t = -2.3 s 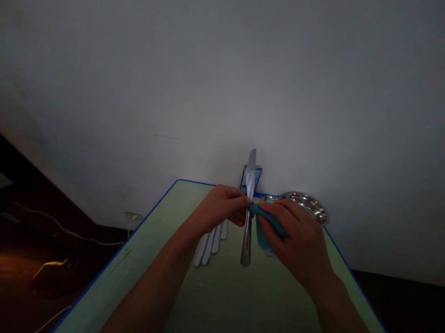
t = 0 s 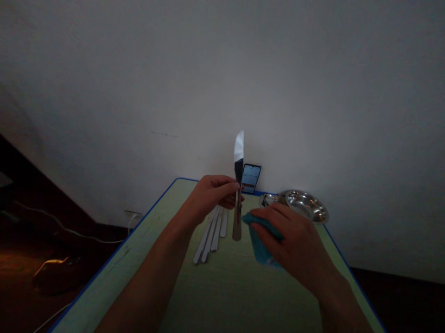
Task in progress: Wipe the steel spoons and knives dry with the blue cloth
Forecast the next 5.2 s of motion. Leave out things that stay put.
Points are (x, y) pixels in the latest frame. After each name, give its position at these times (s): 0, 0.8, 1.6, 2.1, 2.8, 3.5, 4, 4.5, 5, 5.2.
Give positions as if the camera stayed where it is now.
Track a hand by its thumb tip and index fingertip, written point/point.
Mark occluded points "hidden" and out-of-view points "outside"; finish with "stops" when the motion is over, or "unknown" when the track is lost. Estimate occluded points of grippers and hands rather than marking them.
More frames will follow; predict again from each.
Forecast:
steel table knife: (238, 187) (250, 189) (258, 191) (256, 185) (245, 176) (238, 183) (236, 193) (249, 187) (256, 190) (258, 190)
blue cloth: (263, 239) (262, 242) (261, 246) (260, 249) (260, 253) (259, 233) (257, 218) (251, 223) stops
left hand: (242, 185)/(243, 192) (248, 198)/(251, 203) (254, 204)/(252, 211) (252, 198)/(258, 201) (247, 187)/(251, 188) (239, 184)/(245, 188) (241, 192)/(242, 201) (252, 199)/(252, 208) (257, 203)/(262, 203) (255, 201)/(257, 200)
right hand: (257, 225)/(250, 217) (260, 209)/(255, 204) (255, 208)/(249, 205) (251, 213)/(243, 212) (248, 222)/(244, 226) (261, 208)/(255, 202) (274, 198)/(269, 188) (262, 203)/(262, 191) (256, 207)/(245, 205) (255, 208)/(246, 207)

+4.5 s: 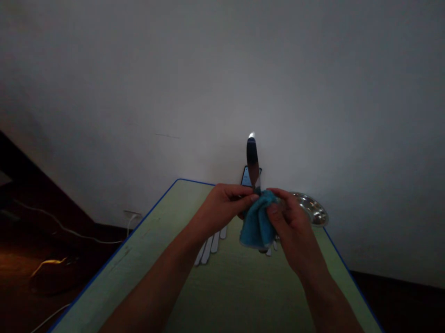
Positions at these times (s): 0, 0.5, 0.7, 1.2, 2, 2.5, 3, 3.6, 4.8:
steel table knife: (257, 189) (263, 191) (265, 191) (263, 191) (264, 192) (262, 190) (260, 188) (257, 185) (249, 177)
blue cloth: (259, 221) (258, 224) (256, 222) (264, 228) (267, 230) (266, 232) (265, 233) (264, 235) (262, 236)
left hand: (261, 199)/(260, 207) (264, 203)/(268, 203) (262, 201)/(264, 200) (265, 203)/(262, 205) (270, 202)/(273, 204) (267, 195)/(270, 200) (266, 193)/(269, 192) (263, 189)/(266, 189) (255, 183)/(259, 184)
right hand: (270, 203)/(268, 192) (264, 206)/(253, 205) (263, 207)/(253, 206) (265, 209)/(259, 218) (267, 207)/(256, 209) (265, 210)/(256, 210) (266, 211)/(262, 223) (264, 212)/(260, 223) (261, 214)/(260, 228)

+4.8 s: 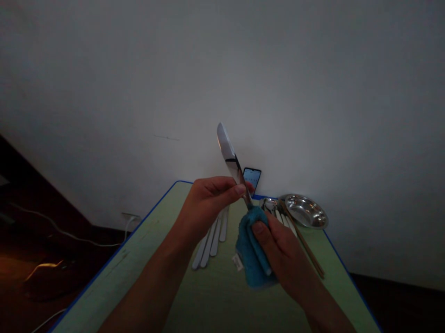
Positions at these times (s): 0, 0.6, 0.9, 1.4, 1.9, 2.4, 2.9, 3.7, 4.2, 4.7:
steel table knife: (241, 181) (238, 180) (235, 179) (233, 179) (234, 179) (237, 175) (237, 173) (237, 171) (240, 178) (255, 194)
blue cloth: (254, 247) (254, 248) (253, 249) (252, 250) (251, 252) (249, 249) (251, 247) (253, 251) (264, 238) (285, 211)
left hand: (247, 188)/(251, 189) (242, 183)/(247, 184) (239, 181)/(245, 182) (235, 178)/(241, 177) (238, 177)/(243, 179) (250, 193)/(245, 166) (247, 183)/(242, 171) (247, 181)/(245, 167) (247, 189)/(246, 177) (258, 207)/(261, 196)
right hand: (253, 222)/(253, 238) (252, 224)/(252, 239) (251, 224)/(251, 239) (251, 226)/(252, 242) (249, 227)/(249, 243) (250, 224)/(247, 237) (253, 224)/(249, 236) (252, 228)/(253, 242) (267, 217)/(263, 232) (301, 197)/(288, 198)

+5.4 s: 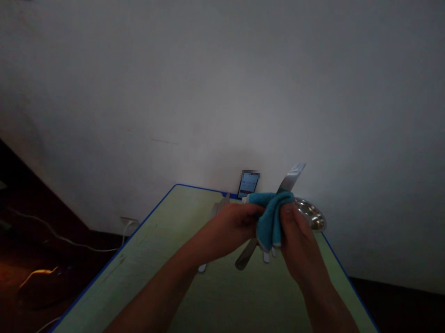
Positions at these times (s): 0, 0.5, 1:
left hand: (269, 233)/(280, 225) (264, 234)/(270, 240) (264, 236)/(268, 246)
right hand: (287, 204)/(272, 201) (268, 209)/(263, 210) (269, 210)/(263, 212)

